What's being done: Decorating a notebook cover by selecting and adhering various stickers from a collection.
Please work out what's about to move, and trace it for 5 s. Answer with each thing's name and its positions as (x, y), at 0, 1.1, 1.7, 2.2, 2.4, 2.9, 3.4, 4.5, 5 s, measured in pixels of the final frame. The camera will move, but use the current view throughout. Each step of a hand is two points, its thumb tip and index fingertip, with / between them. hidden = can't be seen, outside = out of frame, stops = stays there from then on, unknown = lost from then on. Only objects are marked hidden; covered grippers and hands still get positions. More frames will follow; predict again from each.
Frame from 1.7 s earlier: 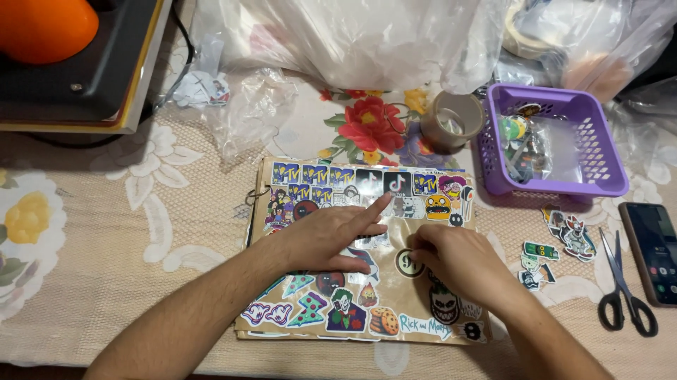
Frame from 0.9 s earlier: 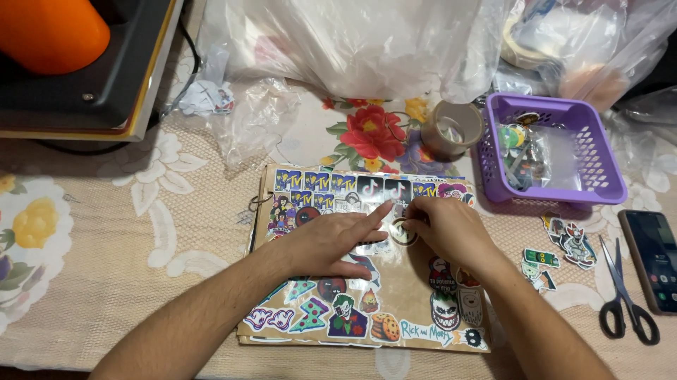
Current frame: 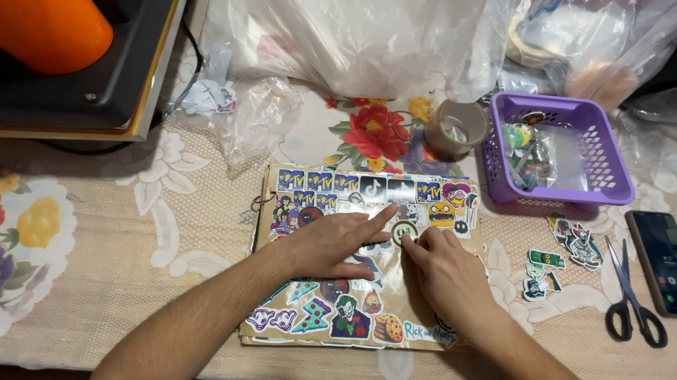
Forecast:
left hand: (373, 280)/(394, 209) (376, 262)/(397, 217) (391, 253)/(423, 226) (387, 250)/(419, 227) (386, 249)/(415, 219) (397, 248)/(416, 227) (393, 254)/(424, 237) (366, 257)/(410, 213) (273, 180)/(222, 113)
right hand: (415, 258)/(405, 239) (399, 255)/(392, 246) (399, 247)/(402, 245) (400, 249)/(398, 232) (400, 249)/(399, 231) (404, 251)/(410, 240) (405, 252)/(407, 234) (401, 273)/(393, 250) unknown

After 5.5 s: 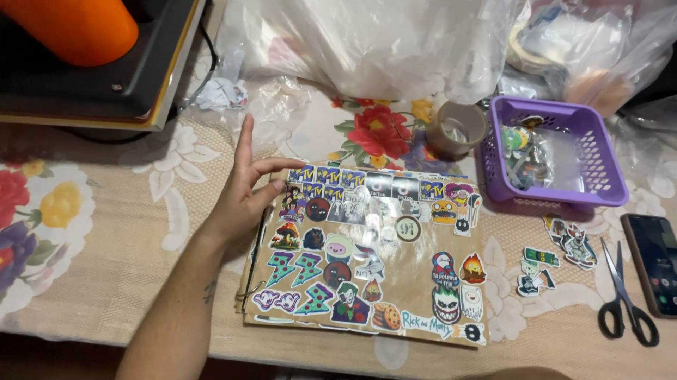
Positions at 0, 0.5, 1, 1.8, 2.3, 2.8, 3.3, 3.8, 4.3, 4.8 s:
left hand: (281, 187)/(248, 117) (298, 261)/(302, 161) (295, 262)/(302, 164) (304, 247)/(303, 164) (326, 289)/(332, 183) (324, 292)/(330, 182) (325, 292)/(333, 184) (322, 290)/(325, 178) (326, 285)/(329, 183) (329, 254)/(353, 201)
right hand: (347, 375)/(329, 356) (319, 250)/(323, 230) (324, 240)/(327, 237) (318, 223)/(323, 207) (343, 255)/(349, 237) (341, 248)/(349, 243) (344, 251)/(348, 245) (341, 230)/(345, 229) (342, 234)/(350, 220) (397, 257)/(401, 244)

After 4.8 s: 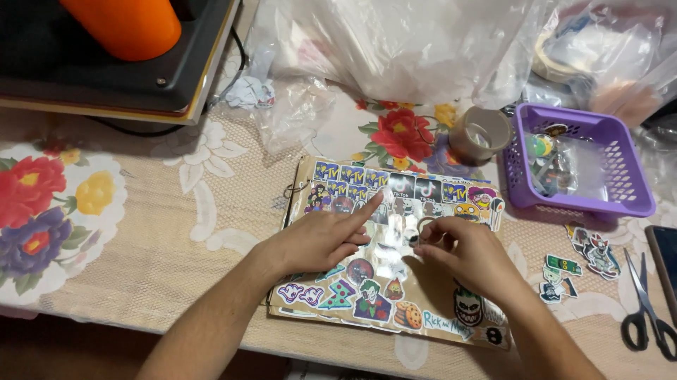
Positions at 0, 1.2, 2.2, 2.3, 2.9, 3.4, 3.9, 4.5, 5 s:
Bugs Bunny NO sticker: (388, 262) (392, 266) (461, 247) stops
left hand: (353, 247)/(379, 196) (373, 302)/(387, 199) (373, 277)/(372, 184) (374, 278)/(373, 185) (375, 280)/(373, 186) (376, 280)/(374, 188) (448, 301)/(477, 232) (471, 267)/(479, 175) (478, 300)/(502, 223)
right hand: (421, 253)/(425, 241) (400, 263)/(402, 265) (465, 242)/(470, 251) (464, 243)/(470, 251) (465, 240)/(468, 246) (490, 227)/(499, 230) (498, 292)/(502, 288) (498, 287)/(502, 261) (489, 287)/(499, 274)

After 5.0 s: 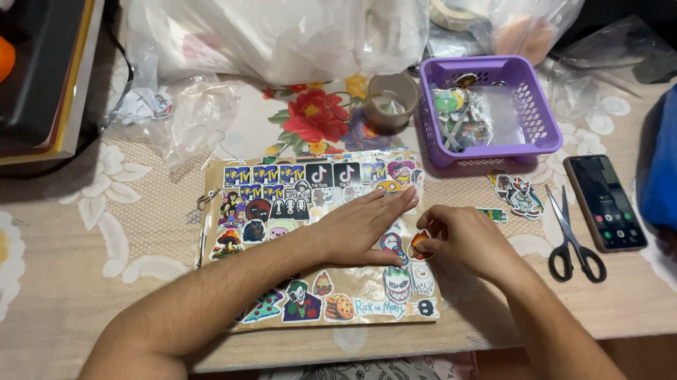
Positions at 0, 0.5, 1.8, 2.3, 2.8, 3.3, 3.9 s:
large flame character sticker: (421, 245) (420, 251) (414, 221) (415, 223) (410, 216) stops
left hand: (404, 266)/(414, 186) (402, 265)/(414, 189) (401, 264)/(404, 176) (402, 260)/(419, 192) (318, 140)/(361, 122) (225, 195)/(173, 133) (267, 225)/(253, 163)
right hand: (418, 251)/(427, 235) (428, 254)/(432, 252) (413, 222)/(418, 214) (422, 219)/(436, 205) (413, 253)/(409, 231) (405, 263)/(412, 238) (400, 242)/(411, 244)

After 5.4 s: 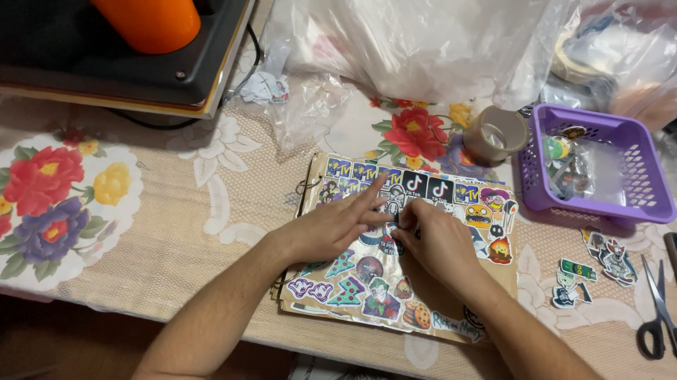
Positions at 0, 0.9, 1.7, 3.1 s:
left hand: (364, 227)/(384, 173) (329, 257)/(351, 167) (329, 233)/(356, 174) (325, 217)/(344, 148)
right hand: (398, 235)/(404, 225) (344, 272)/(356, 249) (351, 254)/(357, 247) (348, 258)/(349, 247)

